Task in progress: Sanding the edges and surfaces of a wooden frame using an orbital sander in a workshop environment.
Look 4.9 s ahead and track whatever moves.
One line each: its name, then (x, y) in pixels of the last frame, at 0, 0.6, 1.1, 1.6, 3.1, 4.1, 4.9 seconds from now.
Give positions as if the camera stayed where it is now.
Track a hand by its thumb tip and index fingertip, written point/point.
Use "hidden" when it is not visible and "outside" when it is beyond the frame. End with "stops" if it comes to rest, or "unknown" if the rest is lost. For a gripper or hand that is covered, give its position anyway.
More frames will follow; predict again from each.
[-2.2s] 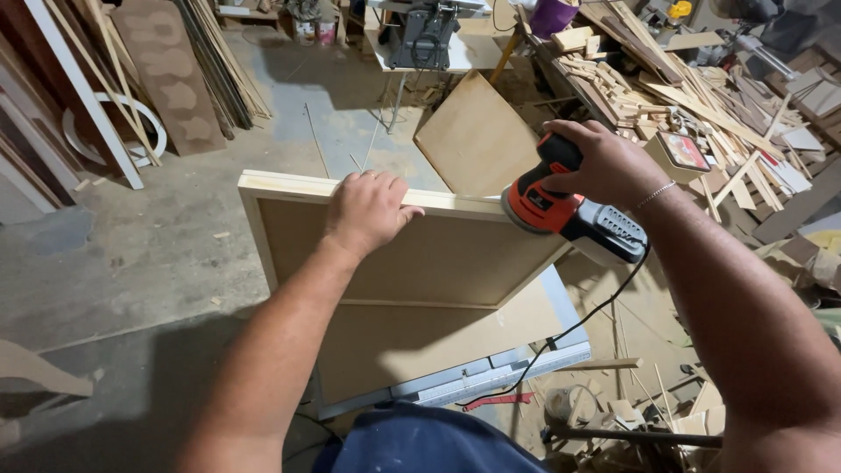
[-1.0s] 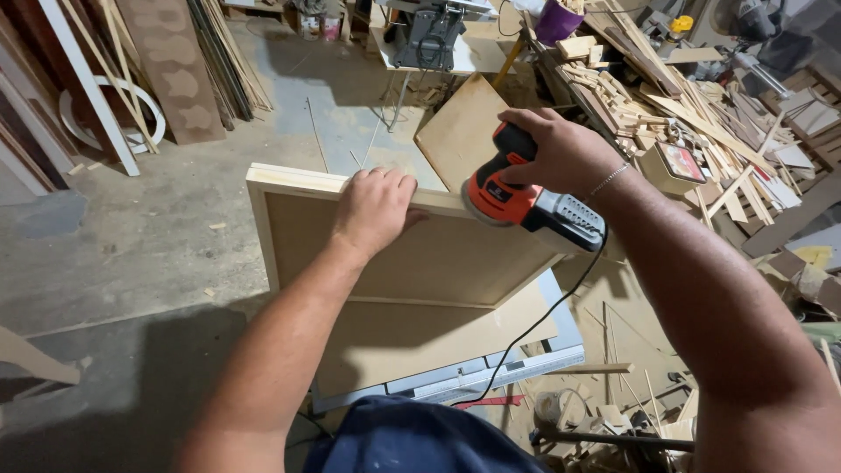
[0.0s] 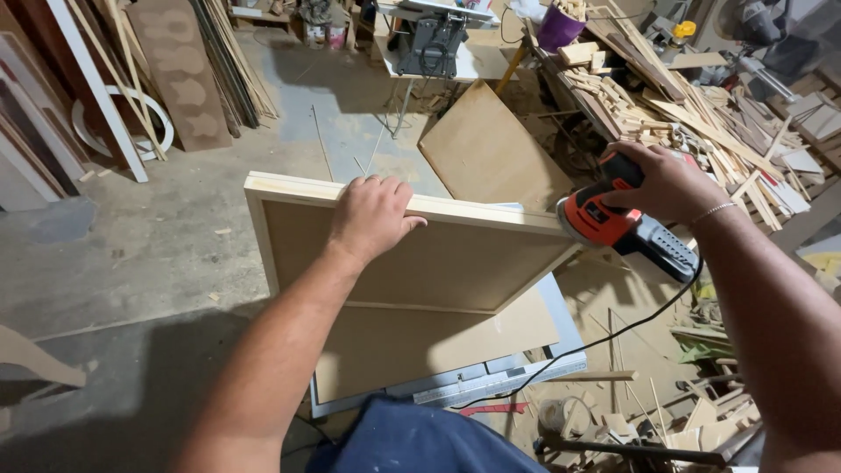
orange and black orbital sander: (612, 218) (559, 211) (498, 211) (513, 219) (495, 222) (478, 233) (386, 242)
wooden frame with MDF panel: (405, 254) (401, 256) (397, 260) (396, 262) (416, 276) (419, 282) (407, 279)
left hand: (424, 225)/(398, 202) (422, 227)/(398, 206) (413, 224)/(396, 213) (410, 230)/(388, 212) (346, 250)/(334, 231) (348, 267)/(324, 257) (348, 274)/(330, 262)
right hand: (605, 200)/(608, 154) (552, 198)/(552, 137) (487, 201)/(481, 132) (498, 207)/(497, 136) (486, 217)/(481, 144) (472, 228)/(461, 154) (379, 238)/(350, 157)

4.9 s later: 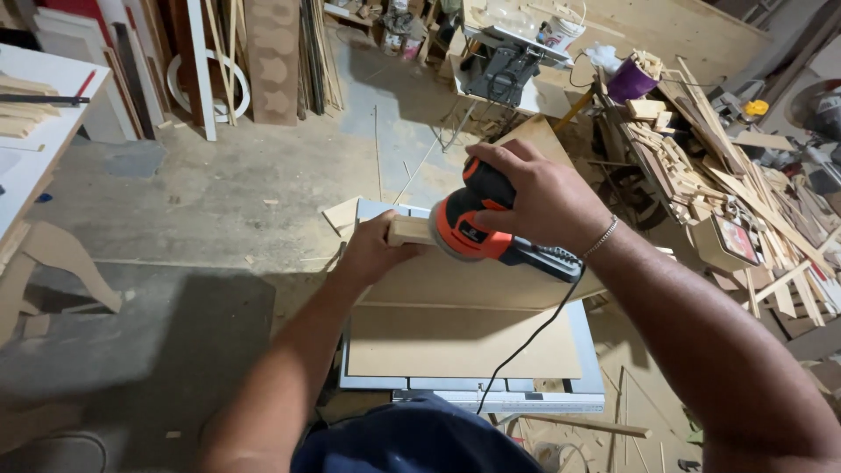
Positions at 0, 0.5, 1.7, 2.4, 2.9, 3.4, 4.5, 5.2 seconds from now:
orange and black orbital sander: (484, 226) (424, 221) (462, 208) (436, 207) (431, 208) (436, 208) (490, 211) (535, 217)
left hand: (424, 253)/(408, 239) (429, 249)/(421, 233) (427, 238)/(416, 222) (426, 241)/(420, 224) (428, 241)/(423, 227) (424, 242)/(420, 227) (429, 247)/(415, 232) (433, 242)/(420, 224)
right hand: (479, 221)/(472, 144) (414, 218)/(400, 136) (454, 202)/(447, 126) (423, 198)/(412, 118) (420, 197)/(408, 117) (426, 195)/(415, 117) (481, 203)/(477, 128) (526, 207)/(530, 139)

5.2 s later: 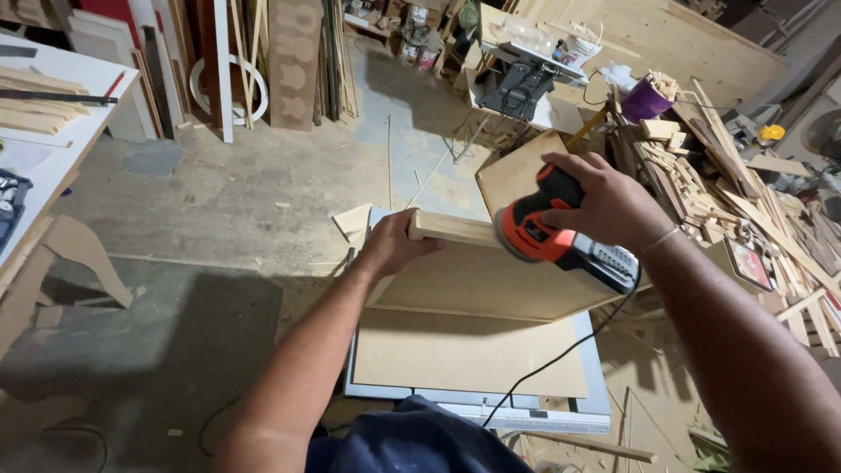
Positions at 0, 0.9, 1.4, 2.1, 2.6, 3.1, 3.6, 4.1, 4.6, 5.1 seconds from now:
orange and black orbital sander: (549, 231) (462, 217) (511, 222) (630, 242) (618, 242) (571, 233) (528, 221) (529, 217) (579, 223) (635, 234)
wooden frame with MDF panel: (489, 275) (486, 274) (489, 272) (501, 270) (514, 272) (520, 274) (510, 270) stops
left hand: (446, 251)/(434, 233) (441, 247)/(435, 223) (439, 245)/(429, 223) (437, 240)/(431, 221) (447, 238)/(443, 218) (447, 239)/(444, 217) (443, 238)/(440, 215) (443, 240)/(440, 216) (444, 238)/(444, 219) (442, 232)/(443, 215)
right hand: (541, 221)/(547, 154) (450, 209)/(445, 133) (502, 210)/(505, 139) (628, 223)/(641, 172) (612, 224)/(626, 170) (557, 218)/(564, 156) (514, 207)/(515, 138) (517, 202)/(519, 136) (566, 206)/(578, 149) (630, 215)/(646, 166)

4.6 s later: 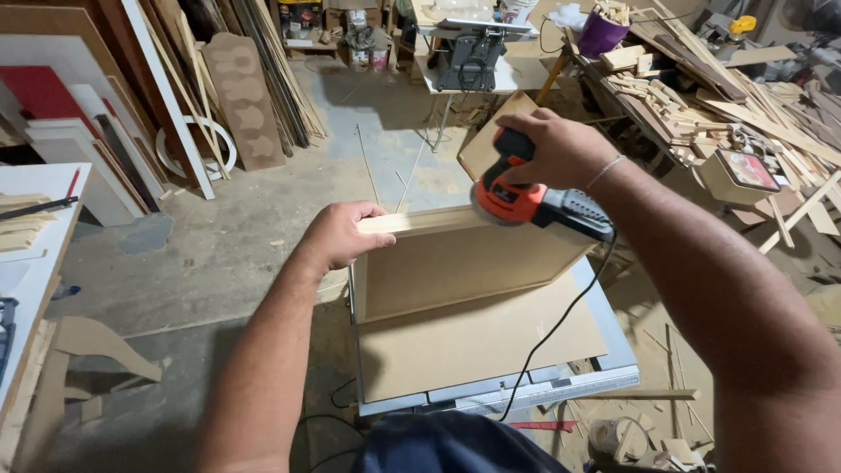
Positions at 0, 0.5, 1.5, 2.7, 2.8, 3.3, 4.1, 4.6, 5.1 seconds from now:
orange and black orbital sander: (523, 194) (588, 188) (545, 191) (608, 186) (605, 187) (579, 195) (643, 186) (597, 191) (550, 198)
wooden frame with MDF panel: (470, 259) (470, 257) (468, 256) (480, 253) (477, 253) (475, 253) (496, 250) (487, 253) (479, 259)
left hand: (390, 248)/(388, 229) (388, 243)/(387, 225) (386, 245)/(384, 225) (424, 230)/(415, 217) (471, 224)/(456, 211) (489, 218)/(471, 207) (487, 221)/(461, 208) (482, 222)/(459, 208) (478, 234)/(455, 215)
right hand: (504, 182)/(501, 121) (576, 170)/(581, 115) (527, 176)/(529, 118) (596, 167)/(601, 115) (590, 170)/(595, 116) (565, 180)/(561, 122) (629, 171)/(631, 118) (582, 175)/(579, 119) (535, 185)/(525, 124)

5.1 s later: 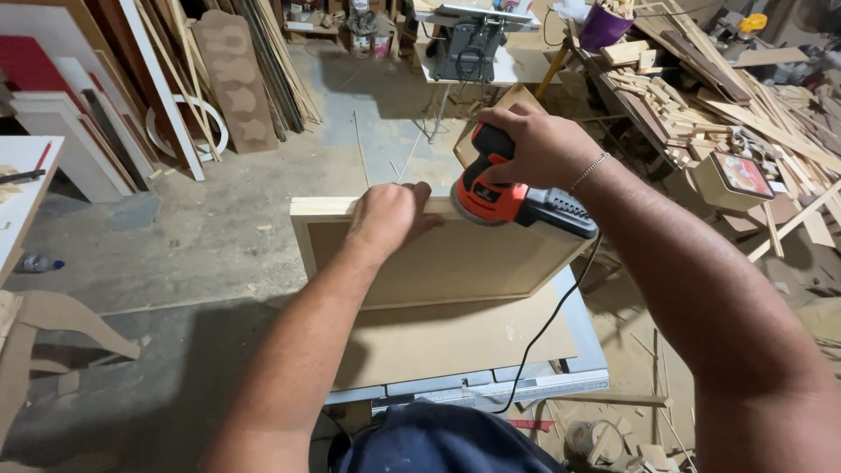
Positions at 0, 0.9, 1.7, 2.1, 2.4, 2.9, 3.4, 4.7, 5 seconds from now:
orange and black orbital sander: (503, 196) (490, 185) (494, 184) (514, 183) (536, 186) (583, 189) (612, 186) (493, 190) (488, 190)
left hand: (434, 230)/(411, 209) (440, 230)/(418, 206) (439, 231)/(416, 207) (434, 219)/(416, 206) (433, 220)/(415, 208) (438, 228)/(415, 210) (443, 227)/(411, 209) (447, 237)/(403, 225) (448, 233)/(406, 222)
right hand: (486, 181)/(480, 115) (471, 169)/(468, 105) (476, 167)/(474, 102) (497, 163)/(500, 103) (520, 164)/(527, 106) (569, 168)/(580, 116) (603, 163)/(611, 120) (476, 166)/(475, 108) (469, 167)/(471, 106)

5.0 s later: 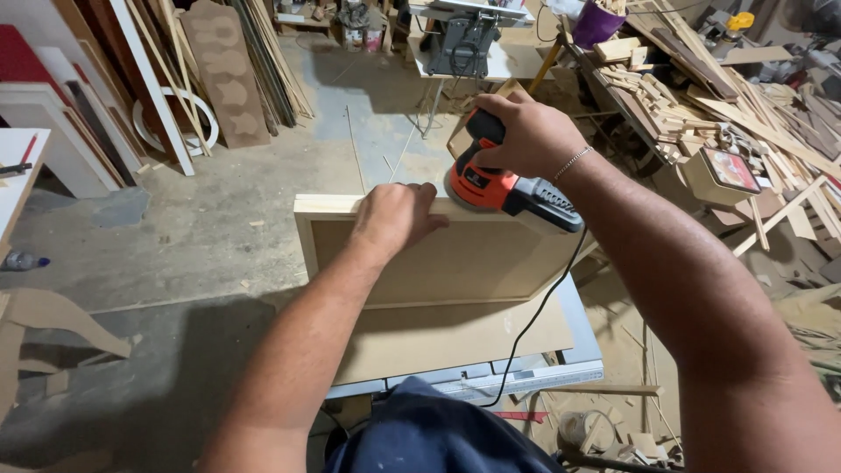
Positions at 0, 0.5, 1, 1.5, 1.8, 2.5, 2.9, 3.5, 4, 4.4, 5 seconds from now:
orange and black orbital sander: (495, 183) (543, 184) (592, 188) (635, 190) (634, 191) (547, 195) (531, 201) (474, 200) (427, 194) (479, 195) (484, 199)
wooden frame with MDF panel: (436, 256) (441, 255) (446, 255) (448, 256) (448, 256) (442, 263) (438, 264) (430, 266) (424, 269) stops
left hand: (455, 225)/(412, 214) (440, 221)/(420, 205) (444, 227)/(420, 207) (449, 228)/(416, 209) (449, 229)/(416, 210) (442, 228)/(422, 212) (407, 230)/(391, 216) (363, 224)/(353, 213) (378, 235)/(358, 215) stops
right hand: (477, 159)/(478, 99) (527, 164)/(537, 105) (577, 166)/(591, 115) (627, 166)/(638, 117) (627, 165)/(636, 118) (532, 176)/(538, 114) (516, 181)/(519, 118) (457, 183)/(454, 112) (410, 180)/(403, 105) (461, 179)/(461, 110) (464, 182)/(467, 115)

